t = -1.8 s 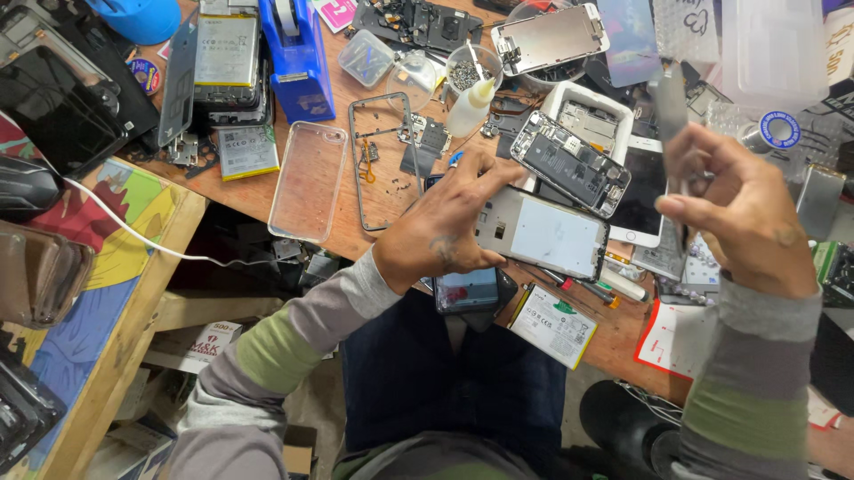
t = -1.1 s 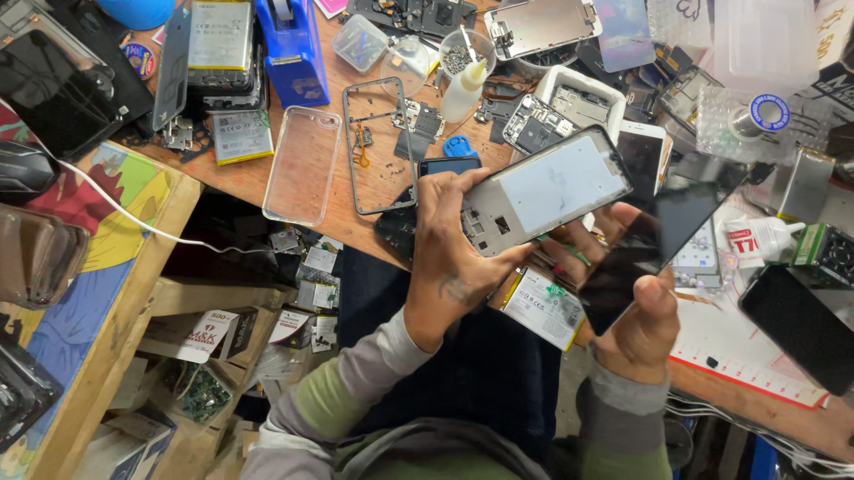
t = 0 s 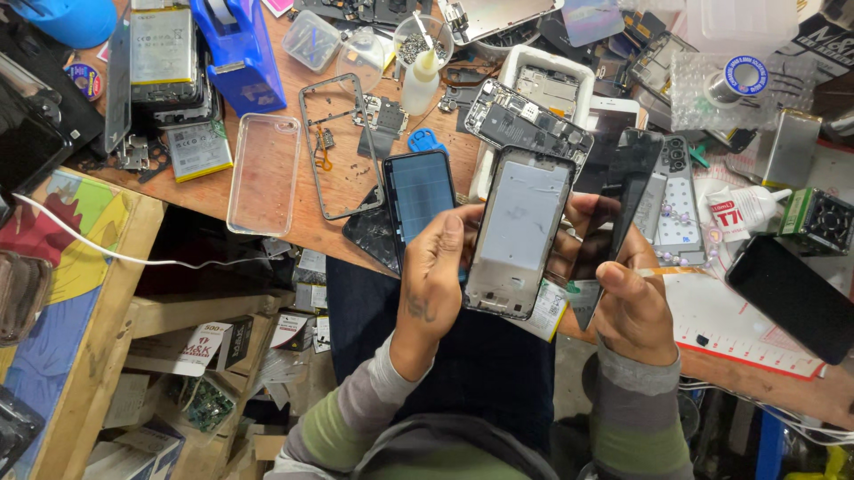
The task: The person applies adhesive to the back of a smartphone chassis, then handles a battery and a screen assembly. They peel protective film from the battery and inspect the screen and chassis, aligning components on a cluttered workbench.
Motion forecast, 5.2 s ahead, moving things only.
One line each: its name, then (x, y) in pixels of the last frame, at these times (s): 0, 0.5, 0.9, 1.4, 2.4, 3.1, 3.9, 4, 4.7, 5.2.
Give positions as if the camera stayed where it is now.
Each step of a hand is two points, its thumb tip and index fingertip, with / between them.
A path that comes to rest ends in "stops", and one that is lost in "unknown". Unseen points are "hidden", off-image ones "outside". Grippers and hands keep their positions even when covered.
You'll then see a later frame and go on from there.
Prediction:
phone chassis with pale inner plate: (518, 235) (500, 240) (476, 246) (439, 240) (435, 238) (425, 228) (414, 214) (405, 207) (424, 226) (446, 229)
black screen assembly with silver back and orange flex cable: (612, 227) (598, 224) (590, 223) (605, 221) (587, 223) (598, 193) (652, 198) (649, 209) (582, 254) (544, 231)
left hand: (456, 218)/(485, 212) (451, 222)/(472, 236) (426, 228)/(466, 222) (384, 220)/(438, 201) (379, 218)/(452, 188) (380, 219)/(417, 168) (388, 236)/(395, 156) (383, 232)/(388, 153) (429, 282)/(390, 161) (452, 295)/(424, 172)
right hand: (610, 268)/(581, 205) (599, 269)/(561, 200) (594, 262)/(550, 194) (608, 258)/(567, 194) (641, 256)/(584, 193) (658, 206)/(587, 167) (619, 259)/(637, 180) (603, 277)/(633, 192) (548, 324)/(592, 225) (526, 315)/(564, 205)

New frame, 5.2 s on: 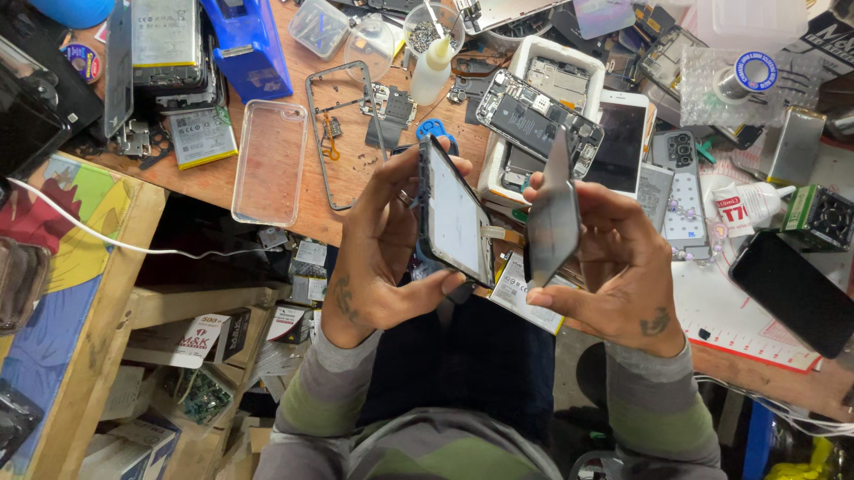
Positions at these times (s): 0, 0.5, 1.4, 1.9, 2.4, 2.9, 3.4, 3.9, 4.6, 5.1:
phone chassis with pale inner plate: (454, 213) (461, 217) (439, 181) (433, 178) (432, 178) (428, 179) (422, 180) (412, 191) (425, 192) (419, 189)
black screen assembly with silver back and orange flex cable: (552, 216) (539, 202) (481, 189) (478, 186) (474, 186) (470, 187) (465, 189) (459, 202) (428, 189) (421, 186)
left hand: (460, 281)/(431, 155) (464, 278)/(442, 152) (456, 246)/(427, 124) (457, 243)/(428, 129) (456, 247)/(429, 124) (456, 244)/(429, 125) (463, 260)/(433, 129) (464, 272)/(448, 145) (431, 247)/(417, 113) (425, 246)/(417, 105)
right hand: (534, 301)/(573, 190) (521, 295)/(558, 173) (480, 275)/(513, 152) (479, 276)/(509, 156) (479, 278)/(507, 159) (477, 282)/(503, 162) (473, 281)/(497, 161) (471, 287)/(492, 164) (566, 207)/(543, 161) (519, 230)/(475, 206)

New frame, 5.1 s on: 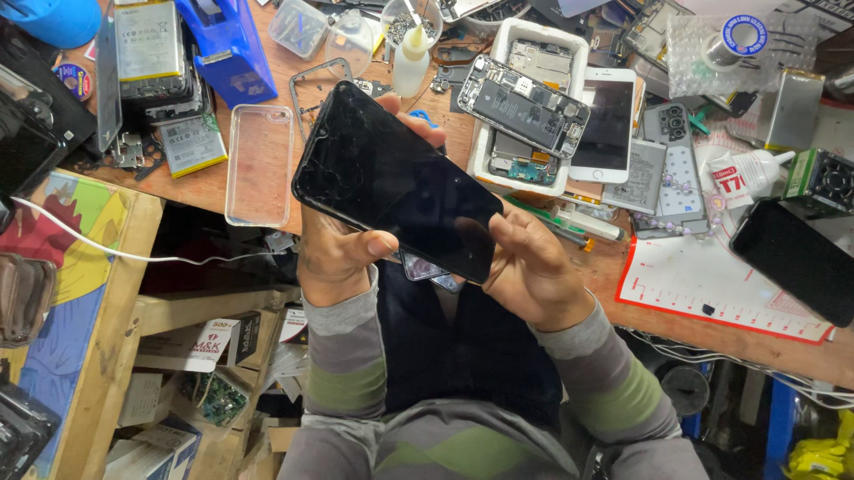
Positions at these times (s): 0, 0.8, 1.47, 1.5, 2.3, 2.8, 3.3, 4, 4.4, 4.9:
phone chassis with pale inner plate: (398, 184) (402, 188) (399, 192) (399, 192) (406, 202) (439, 201) (465, 203) (468, 203) (467, 205) (472, 209)
black screen assembly with silver back and orange flex cable: (399, 181) (403, 186) (400, 189) (400, 189) (408, 200) (440, 201) (466, 203) (469, 202) (468, 205) (473, 210)
left hand: (399, 241)/(388, 100) (396, 241)/(394, 103) (391, 245)/(391, 105) (391, 245)/(391, 105) (388, 264)/(402, 116) (349, 230)/(367, 137) (372, 199)/(388, 194) (384, 199)/(387, 196) (385, 199)/(386, 201) (383, 207)/(386, 206)
right hand: (504, 219)/(460, 198) (489, 234)/(454, 189) (484, 244)/(451, 199) (484, 243)/(450, 200) (482, 250)/(452, 215) (507, 251)/(497, 210) (522, 252)/(519, 215) (523, 251)/(520, 218) (523, 252)/(521, 215) (527, 253)/(530, 218)

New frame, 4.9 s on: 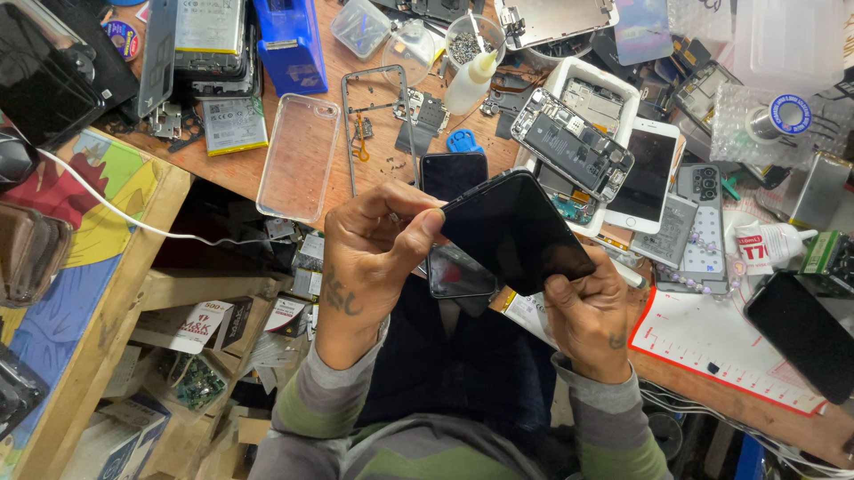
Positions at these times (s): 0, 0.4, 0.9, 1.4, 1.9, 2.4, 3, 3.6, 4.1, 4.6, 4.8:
phone chassis with pale inner plate: (515, 231) (512, 233) (509, 230) (506, 226) (510, 227) (498, 236) (495, 238) (499, 243) (493, 244) (511, 244) (526, 247)
black screen assembly with silver back and orange flex cable: (516, 232) (513, 234) (510, 232) (507, 227) (511, 228) (498, 237) (495, 239) (499, 244) (493, 245) (512, 245) (528, 248)
left hand: (438, 216)/(440, 215) (434, 219)/(434, 220) (434, 213)/(433, 219) (431, 209)/(428, 218) (431, 207)/(436, 202) (394, 218)/(405, 213) (395, 235)/(401, 225) (405, 242)/(406, 233) (404, 239)/(407, 233) (427, 242)/(432, 235) (454, 247)/(459, 234)
right hand: (555, 281)/(563, 248) (552, 281)/(560, 248) (552, 279)/(556, 246) (549, 275)/(547, 242) (556, 276)/(556, 242) (553, 281)/(560, 252) (560, 272)/(550, 251) (560, 277)/(555, 254) (551, 277)/(549, 252) (572, 276)/(567, 253) (579, 279)/(576, 253)

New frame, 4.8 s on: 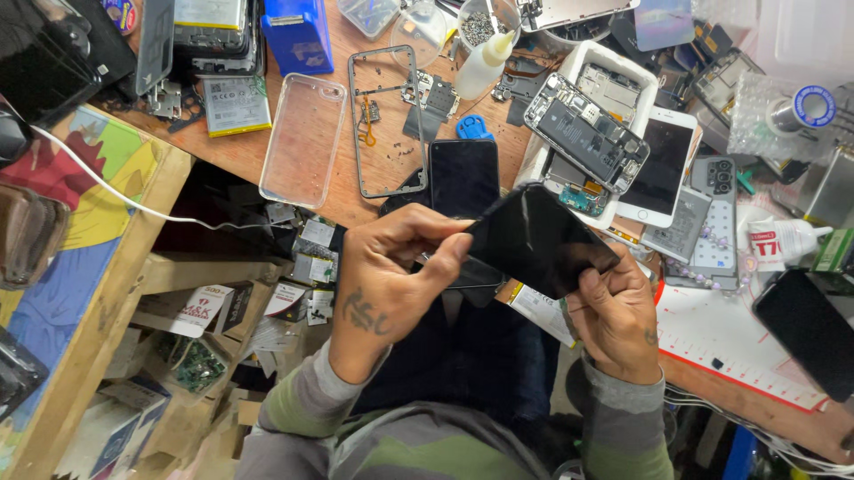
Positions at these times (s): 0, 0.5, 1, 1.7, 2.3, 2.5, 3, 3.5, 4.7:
phone chassis with pale inner plate: (539, 241) (599, 254) (615, 269) (628, 295) (633, 303) (629, 305) (628, 310) (633, 305) (618, 279)
black screen assembly with silver back and orange flex cable: (540, 243) (600, 258) (616, 270) (629, 298) (634, 307) (630, 307) (629, 313) (634, 308) (618, 286)
left hand: (465, 241)/(470, 228) (561, 247)/(562, 229) (576, 242)/(575, 235) (600, 278)/(608, 242) (619, 296)/(627, 257) (609, 279)/(618, 256) (601, 271)/(609, 258) (613, 280)/(620, 249) (608, 245)/(606, 228)
right hand: (591, 274)/(589, 247) (621, 300)/(607, 280) (642, 324)/(631, 292) (647, 358)/(634, 306) (637, 369)/(615, 316) (634, 378)/(616, 331) (634, 385)/(625, 350) (640, 377)/(619, 330) (594, 337)/(608, 324)

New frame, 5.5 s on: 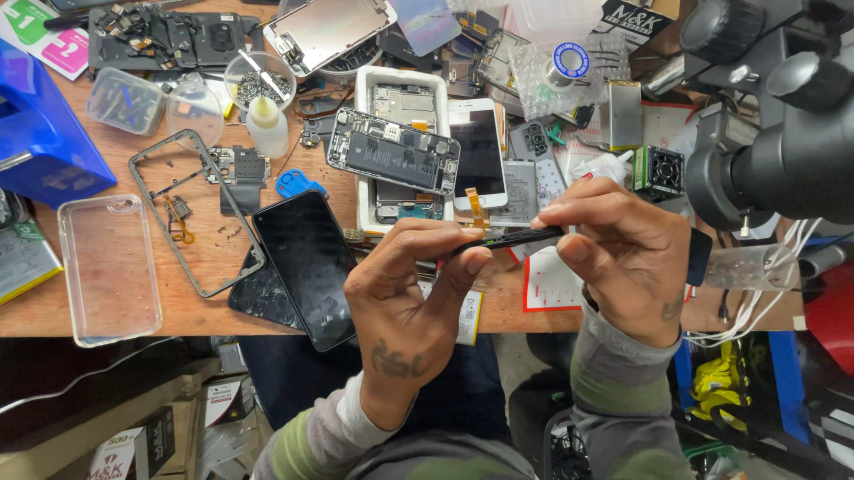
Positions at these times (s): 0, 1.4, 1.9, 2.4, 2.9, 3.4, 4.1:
phone chassis with pale inner plate: (507, 240) (514, 247) (507, 246) (494, 254) (417, 227) (414, 290) (383, 290)
black screen assembly with silver back and orange flex cable: (510, 243) (514, 250) (507, 249) (495, 261) (418, 228) (414, 295) (385, 294)
left hand: (486, 257)/(471, 236) (498, 258)/(483, 238) (496, 258)/(480, 238) (476, 233)/(464, 216) (326, 218)/(334, 205) (351, 269)/(356, 238) (346, 269)/(354, 271)
right hand: (565, 244)/(555, 217) (553, 250)/(552, 227) (543, 247)/(544, 225) (537, 228)/(537, 197) (499, 257)/(491, 242) (489, 276)/(479, 269) (438, 253)/(433, 255)

